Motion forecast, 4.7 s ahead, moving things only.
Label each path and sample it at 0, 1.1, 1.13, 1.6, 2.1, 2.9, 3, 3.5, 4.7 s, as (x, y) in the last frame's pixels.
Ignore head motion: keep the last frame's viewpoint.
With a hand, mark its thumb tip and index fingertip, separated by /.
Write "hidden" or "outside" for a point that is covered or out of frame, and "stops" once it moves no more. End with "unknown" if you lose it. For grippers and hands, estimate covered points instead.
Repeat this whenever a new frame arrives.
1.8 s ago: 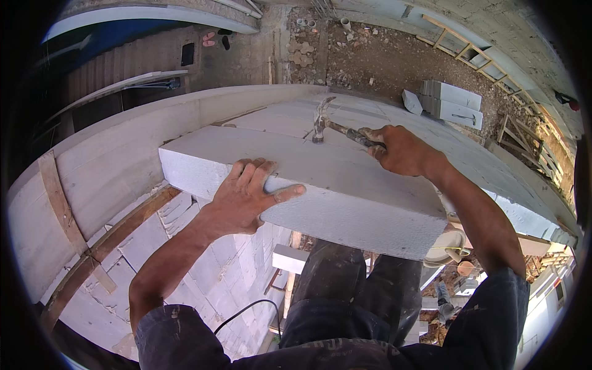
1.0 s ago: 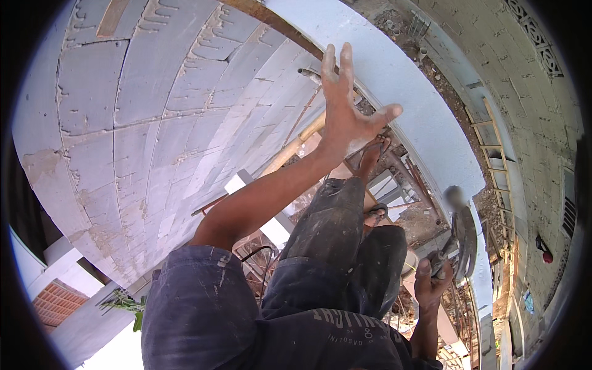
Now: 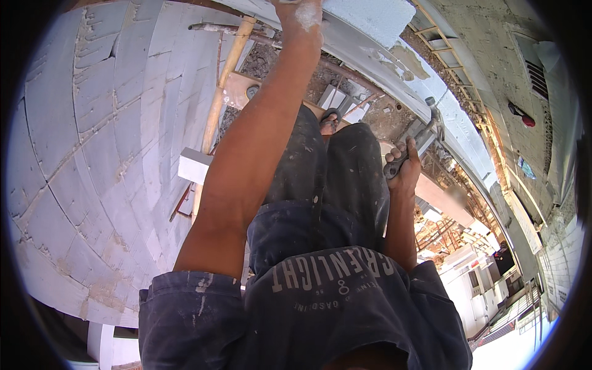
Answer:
claw hammer: (418, 142) (397, 48) (397, 50) (397, 95) (388, 105) (386, 88) (400, 111) hidden (389, 114)
left hand: outside outside/(273, 3) outside/(274, 4) outside outside outside outside outside outside
right hand: (412, 139)/(404, 141) (383, 93)/(388, 93) (383, 95)/(387, 94) (384, 126)/(386, 125) (382, 137)/(387, 132) (393, 92)/(382, 101) (401, 115)/(389, 124) (370, 194)/(363, 202) (379, 117)/(367, 121)

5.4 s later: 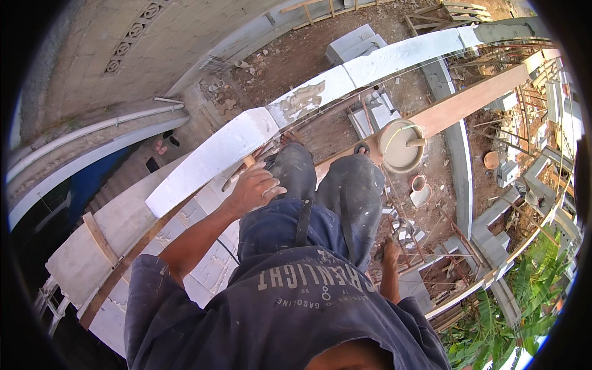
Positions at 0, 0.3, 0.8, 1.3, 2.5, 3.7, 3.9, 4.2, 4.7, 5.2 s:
claw hammer: (386, 178) (403, 189) (388, 162) (337, 170) (321, 175) stops
mortar trowel with wooden handle: (412, 143) (412, 143) (412, 143) (412, 143) (414, 146) (407, 160) (414, 171) (421, 157) (350, 70) (365, 78)
left hand: (277, 188)/(277, 179) (236, 135)/(221, 126) (232, 148)/(209, 130) (228, 150)/(194, 135) (210, 148)/(183, 131) (208, 150)/(182, 134) (223, 144)/(192, 126) (227, 145)/(198, 129) (231, 145)/(209, 125) (233, 150)/(200, 132)
right hand: (391, 233)/(385, 240) (401, 204)/(403, 207) (393, 178)/(393, 180) (342, 178)/(343, 175) (422, 141)/(427, 143) (407, 184)/(410, 186) (419, 196)/(420, 197) (442, 185)/(442, 179) (396, 78)/(388, 64) (382, 112)/(385, 96)

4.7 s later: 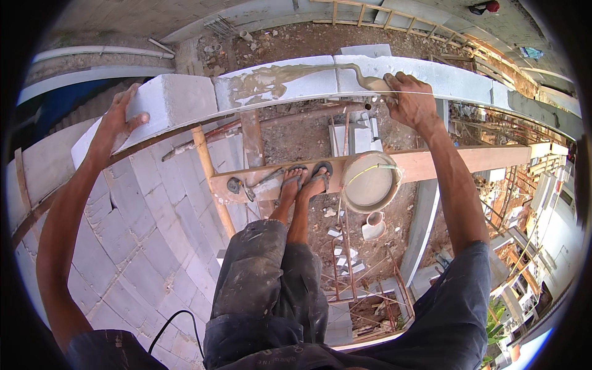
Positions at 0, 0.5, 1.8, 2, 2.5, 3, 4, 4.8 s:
mortar trowel with wooden handle: (335, 68) (352, 87) (368, 215) (385, 201) (411, 87) (398, 65) (365, 211) (417, 172)
left hand: (146, 118)/(134, 84) (141, 125)/(122, 92) (128, 120)/(120, 87) (140, 117)/(127, 85) (142, 124)/(128, 93) (139, 124)/(125, 95) (121, 123)/(111, 91) (136, 120)/(125, 93)
right hand: (393, 99)/(390, 78) (356, 135)/(368, 118) (369, 239)/(363, 244) (398, 238)/(396, 233) (449, 119)/(455, 106) (433, 94)/(436, 78) (351, 228)/(360, 225) (422, 215)/(426, 205)

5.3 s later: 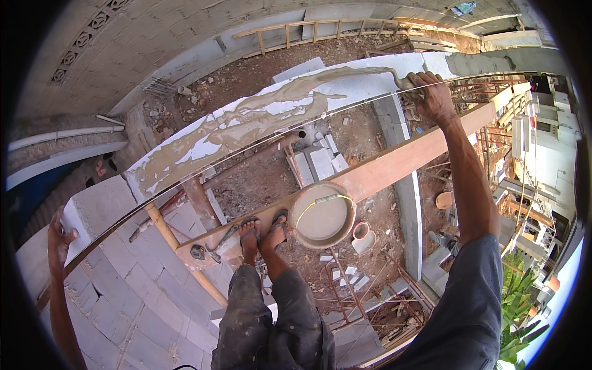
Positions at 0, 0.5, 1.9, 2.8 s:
mortar trowel with wooden handle: (372, 70) (339, 131) (410, 78) (370, 148)
right hand: (411, 91)/(409, 75) (355, 166)/(360, 152) (447, 114)/(447, 96) (368, 182)/(379, 171)

